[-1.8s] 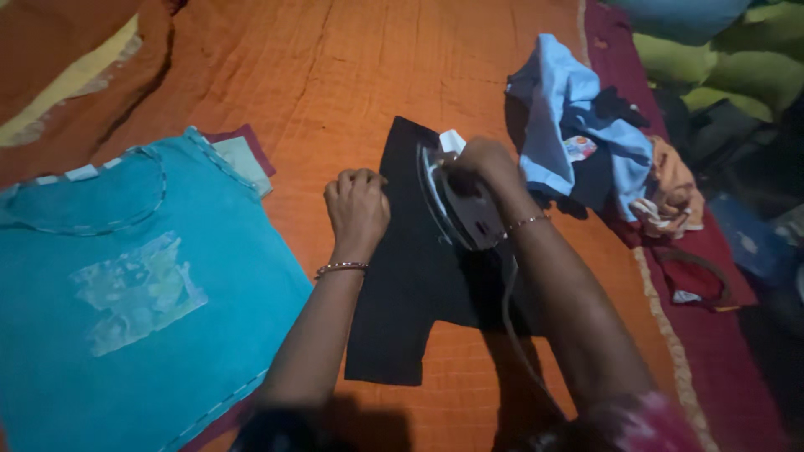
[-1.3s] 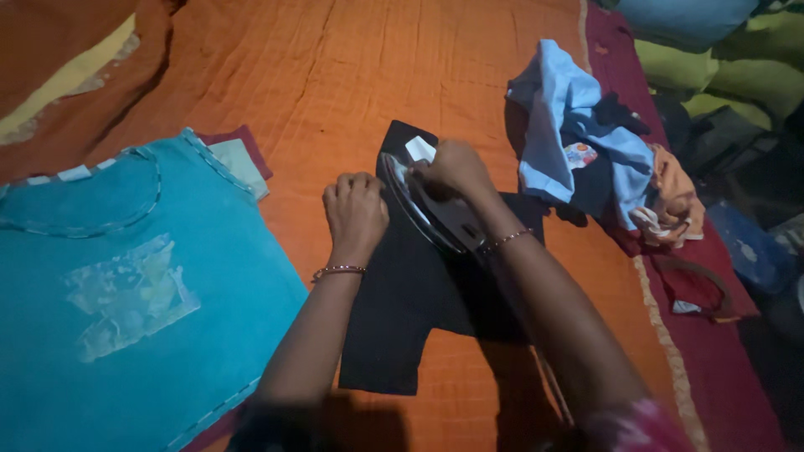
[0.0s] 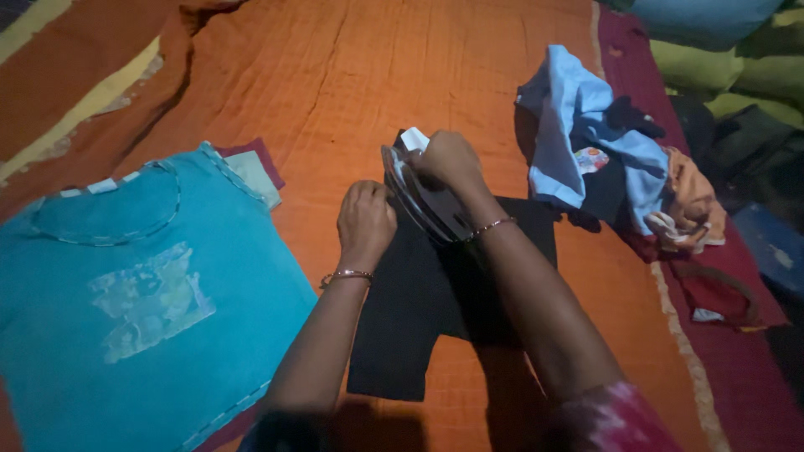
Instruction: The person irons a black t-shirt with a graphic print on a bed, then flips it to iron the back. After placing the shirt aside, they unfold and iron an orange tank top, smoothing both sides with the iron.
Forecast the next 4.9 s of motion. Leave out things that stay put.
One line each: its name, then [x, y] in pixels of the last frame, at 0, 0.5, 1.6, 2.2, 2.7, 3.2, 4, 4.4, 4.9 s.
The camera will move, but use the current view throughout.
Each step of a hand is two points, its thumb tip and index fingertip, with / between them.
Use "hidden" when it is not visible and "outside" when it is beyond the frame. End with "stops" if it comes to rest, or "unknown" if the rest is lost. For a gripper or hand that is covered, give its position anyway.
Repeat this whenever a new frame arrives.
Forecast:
white electric iron: [426, 192] [458, 181] [440, 215] [445, 178] [496, 212] [564, 249] [518, 276] [471, 240] [455, 275]
left hand: [384, 205]/[387, 195] [383, 203]/[383, 195] [381, 228]/[372, 230] [380, 229]/[371, 232] [381, 223]/[374, 226] [387, 221]/[378, 223] [387, 219]/[376, 225] [385, 222]/[375, 230] [381, 225]/[373, 230]
right hand: [411, 155]/[435, 155] [441, 137]/[467, 142] [422, 192]/[441, 182] [435, 137]/[460, 141] [482, 167]/[510, 171] [557, 205]/[584, 213] [511, 260]/[518, 253] [458, 216]/[477, 210] [431, 264]/[450, 255]

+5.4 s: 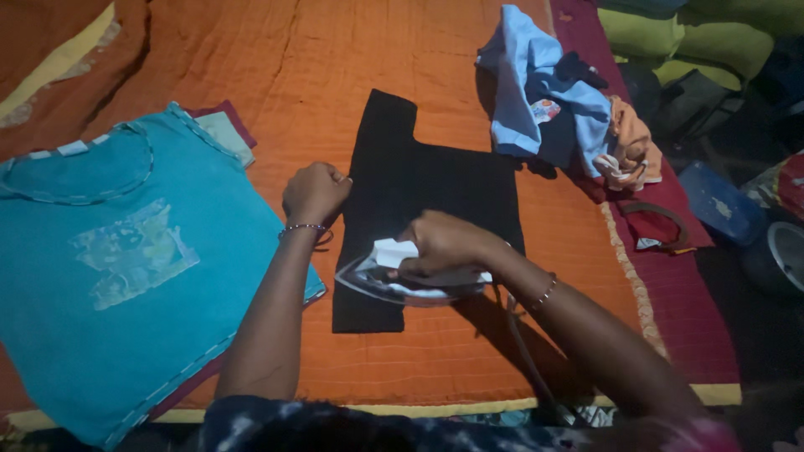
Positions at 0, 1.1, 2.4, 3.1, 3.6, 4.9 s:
white electric iron: [415, 275] [495, 260] [456, 266] [478, 195] [496, 214] [556, 222]
left hand: [347, 181]/[340, 186] [389, 296]/[381, 268] [428, 229]/[408, 201] [441, 247]/[424, 206] [436, 240]/[421, 203] [429, 238]/[417, 202]
right hand: [400, 273]/[409, 258] [486, 259]/[502, 243] [432, 277]/[451, 253] [464, 163]/[491, 157] [497, 167]/[512, 175] [571, 183]/[582, 177]

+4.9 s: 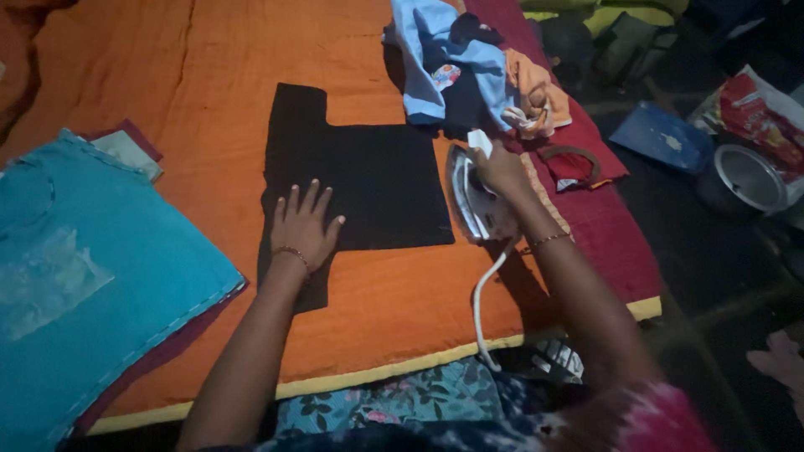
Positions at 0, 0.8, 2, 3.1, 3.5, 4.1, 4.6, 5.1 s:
white electric iron: [482, 191] [508, 201] stops
black t-shirt with pink heart print: [352, 188] [359, 191] [312, 169] [59, 268] [99, 286] [102, 295] [77, 272] [77, 272]
left hand: [340, 218]/[326, 186] [300, 216]/[261, 200] [204, 176]/[201, 154] outside outside outside outside [5, 284]/outside
right hand: [475, 149]/[489, 142] [291, 272]/[323, 209] [372, 177]/[357, 153] [45, 100]/[50, 93] [74, 129]/[76, 124] [44, 157]/[48, 121] [10, 255]/[22, 191] [102, 318]/[106, 260]

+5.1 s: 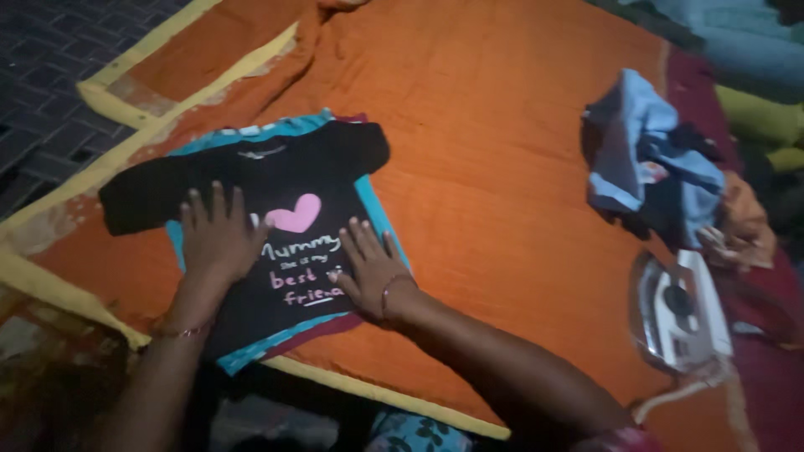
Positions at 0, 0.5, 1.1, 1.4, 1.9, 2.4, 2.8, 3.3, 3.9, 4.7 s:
white electric iron: [680, 311] [680, 311] [724, 340] [740, 340] stops
orange tank top with white trim: [744, 226] [744, 226] [744, 226] [744, 218] [786, 200] [621, 234] [541, 264] [539, 256] [523, 279] [562, 257]
left hand: [273, 218]/[235, 184] [493, 328]/[477, 273] [644, 338]/[626, 283] [643, 308]/[621, 264] [622, 311]/[617, 270] [615, 233]/[608, 217] [562, 215]/[558, 216] [567, 194]/[559, 214] [579, 216]/[575, 223] [566, 263]/[548, 255]
right hand: [333, 275]/[346, 228] [543, 290]/[551, 277] [751, 322]/[754, 288] [773, 272]/[774, 264] outside [771, 218]/[762, 198] [623, 258]/[623, 254] [561, 324]/[542, 313] [595, 258]/[591, 255] [716, 220]/[708, 221]

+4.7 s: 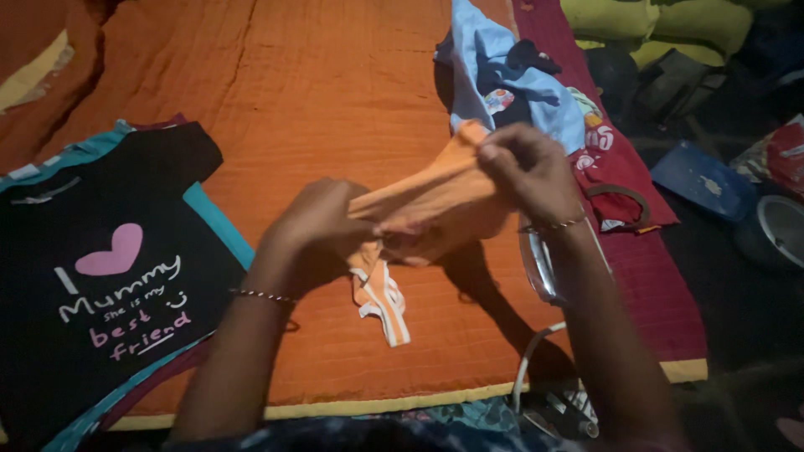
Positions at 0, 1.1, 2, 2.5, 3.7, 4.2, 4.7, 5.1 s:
orange tank top with white trim: [427, 213] [384, 162] [377, 225] [386, 209] [406, 216] [408, 226] [400, 233] [392, 234]
left hand: [369, 235]/[357, 231] [288, 198]/[313, 189] [311, 193]/[294, 183] [281, 168]/[262, 171] [367, 275]/[360, 273] [356, 185]/[350, 190] [342, 160]/[338, 163] [338, 164]/[335, 170]
right hand: [487, 154]/[486, 155] [509, 195]/[501, 189] [435, 158]/[452, 154] [468, 140]/[475, 151] [479, 272]/[481, 269] [482, 213]/[488, 207] [466, 148]/[472, 156] [446, 155]/[462, 163]

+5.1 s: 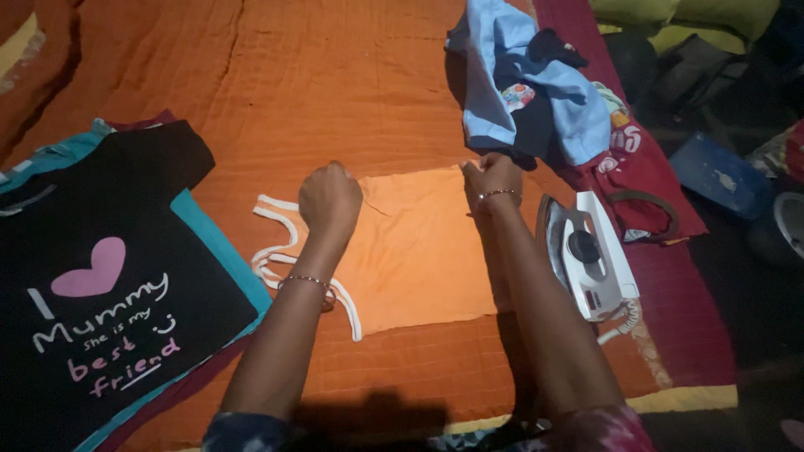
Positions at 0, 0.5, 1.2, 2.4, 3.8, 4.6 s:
white electric iron: [587, 257] [587, 257] [587, 257] [587, 257] [474, 248] [443, 240]
orange tank top with white trim: [404, 251] [408, 250] [401, 245] [388, 262] stops
left hand: [345, 173]/[342, 180] [345, 178]/[344, 179] [343, 172]/[341, 168] [383, 229]/[359, 185] [332, 222]/[327, 196] [359, 303]/[338, 220]
right hand: [461, 160]/[478, 168] [486, 151]/[490, 163] [483, 156]/[493, 165] [393, 233]/[431, 197] [457, 225]/[467, 216] [418, 222]/[437, 207]

